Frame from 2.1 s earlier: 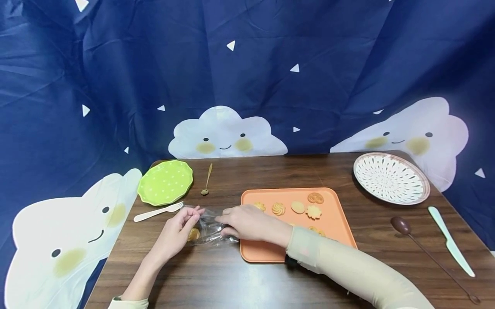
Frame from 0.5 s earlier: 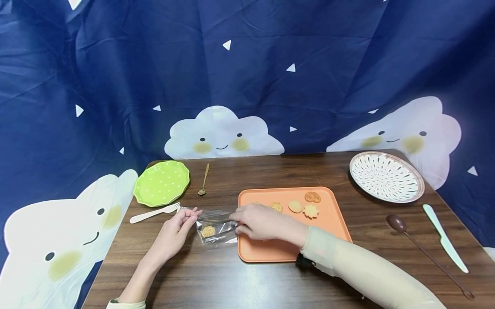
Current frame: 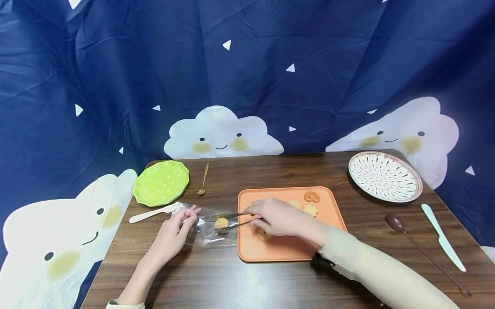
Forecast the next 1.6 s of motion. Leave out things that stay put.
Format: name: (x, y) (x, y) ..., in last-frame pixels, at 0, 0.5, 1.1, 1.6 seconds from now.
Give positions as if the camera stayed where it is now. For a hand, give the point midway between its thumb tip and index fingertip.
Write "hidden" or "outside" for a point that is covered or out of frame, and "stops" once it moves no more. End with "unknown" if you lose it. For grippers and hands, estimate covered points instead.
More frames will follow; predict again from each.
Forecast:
brown tongs: (241, 219) (291, 209) (348, 222) (355, 229)
round swirl cookie: (221, 224) (271, 210) (326, 223) (331, 228)
right hand: (253, 218) (306, 208) (365, 224) (372, 233)

